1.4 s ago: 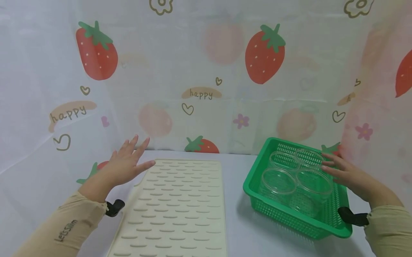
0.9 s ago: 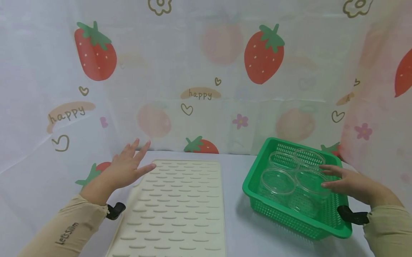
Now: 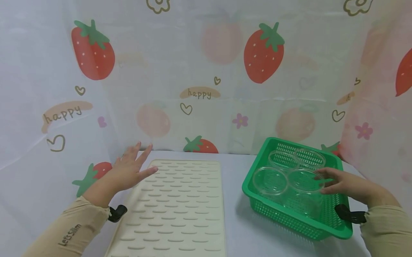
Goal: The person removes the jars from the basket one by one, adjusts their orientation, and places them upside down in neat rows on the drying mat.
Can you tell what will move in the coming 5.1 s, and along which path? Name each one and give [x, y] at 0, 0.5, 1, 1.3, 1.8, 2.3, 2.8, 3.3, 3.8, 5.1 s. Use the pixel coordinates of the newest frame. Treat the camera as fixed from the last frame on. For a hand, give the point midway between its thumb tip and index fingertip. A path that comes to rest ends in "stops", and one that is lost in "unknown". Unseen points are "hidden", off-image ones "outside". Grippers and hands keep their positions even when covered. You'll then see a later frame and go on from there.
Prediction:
clear plastic jar: [305, 193] [303, 193] [304, 192] [304, 192] [309, 188] [314, 179] [315, 164] [308, 150] [294, 145] [234, 157]
right hand: [307, 177] [301, 176] [297, 174] [296, 174] [300, 169] [306, 163] [309, 149] [303, 138] [293, 136] [241, 146]

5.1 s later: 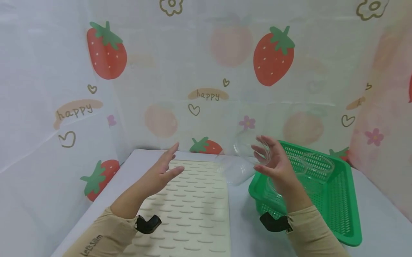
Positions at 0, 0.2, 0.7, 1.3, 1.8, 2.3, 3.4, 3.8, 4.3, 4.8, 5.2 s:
clear plastic jar: [244, 158] [236, 159] [224, 159] [219, 158] [218, 158] [214, 159] [207, 166] [207, 172] [207, 176] [209, 182] [209, 182]
left hand: [181, 153] [184, 154] [191, 155] [198, 158] [198, 157] [196, 155] [189, 157] [192, 160] [197, 162] [202, 166] [200, 164]
right hand: [251, 148] [245, 150] [238, 150] [235, 148] [238, 147] [239, 147] [233, 145] [221, 151] [212, 164] [209, 175] [209, 176]

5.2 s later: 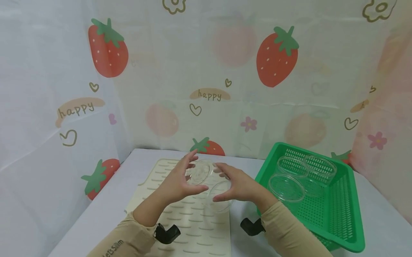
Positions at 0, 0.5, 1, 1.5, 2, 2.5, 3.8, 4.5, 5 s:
clear plastic jar: [210, 184] [210, 176] [206, 166] [189, 155] [175, 153] [172, 155] [172, 161] stops
left hand: [201, 165] [193, 161] [180, 157] [165, 152] [159, 152] [157, 154] [160, 157] [172, 155] [182, 159]
right hand: [209, 177] [209, 171] [206, 157] [192, 150] [180, 150] [175, 154] [181, 150] [197, 142] [217, 152]

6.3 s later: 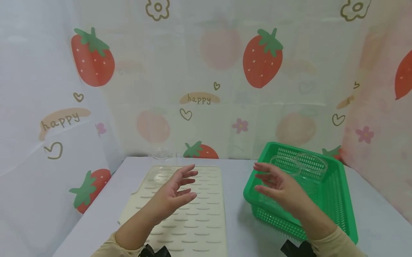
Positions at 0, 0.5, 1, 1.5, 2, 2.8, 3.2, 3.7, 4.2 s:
left hand: [194, 175] [197, 176] [199, 178] [199, 178] [199, 179] [201, 180] [203, 182] stops
right hand: [249, 173] [261, 168] [275, 163] [285, 167] [285, 176] [279, 183] [273, 184] [269, 185] [270, 183]

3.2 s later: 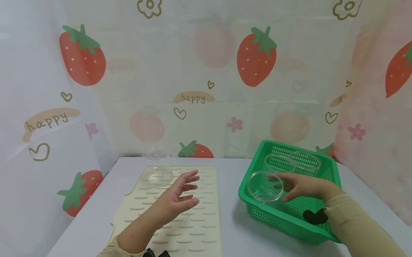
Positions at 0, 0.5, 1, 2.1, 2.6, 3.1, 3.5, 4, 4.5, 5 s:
clear plastic jar: [268, 197] [267, 197] [267, 196] [269, 194] [271, 187] [273, 172] [268, 167] [251, 157] [231, 162] [220, 169]
right hand: [268, 183] [264, 183] [264, 182] [263, 179] [266, 172] [271, 160] [267, 154] [252, 148] [238, 150] [230, 158]

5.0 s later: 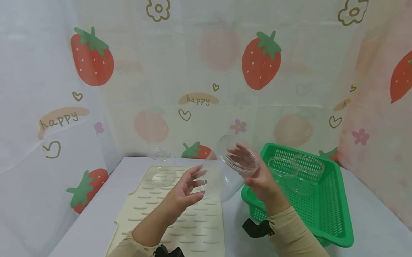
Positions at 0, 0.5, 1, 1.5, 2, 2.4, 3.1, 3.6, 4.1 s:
clear plastic jar: [227, 168] [222, 172] [217, 175] [210, 172] [208, 181] [211, 188] [208, 196] [206, 204] [205, 203]
left hand: [201, 175] [202, 176] [198, 175] [191, 171] [189, 174] [193, 178] [196, 181] [199, 187] [197, 188]
right hand: [236, 159] [232, 162] [227, 164] [232, 161] [234, 149] [217, 158] [205, 187] [202, 197] [203, 196]

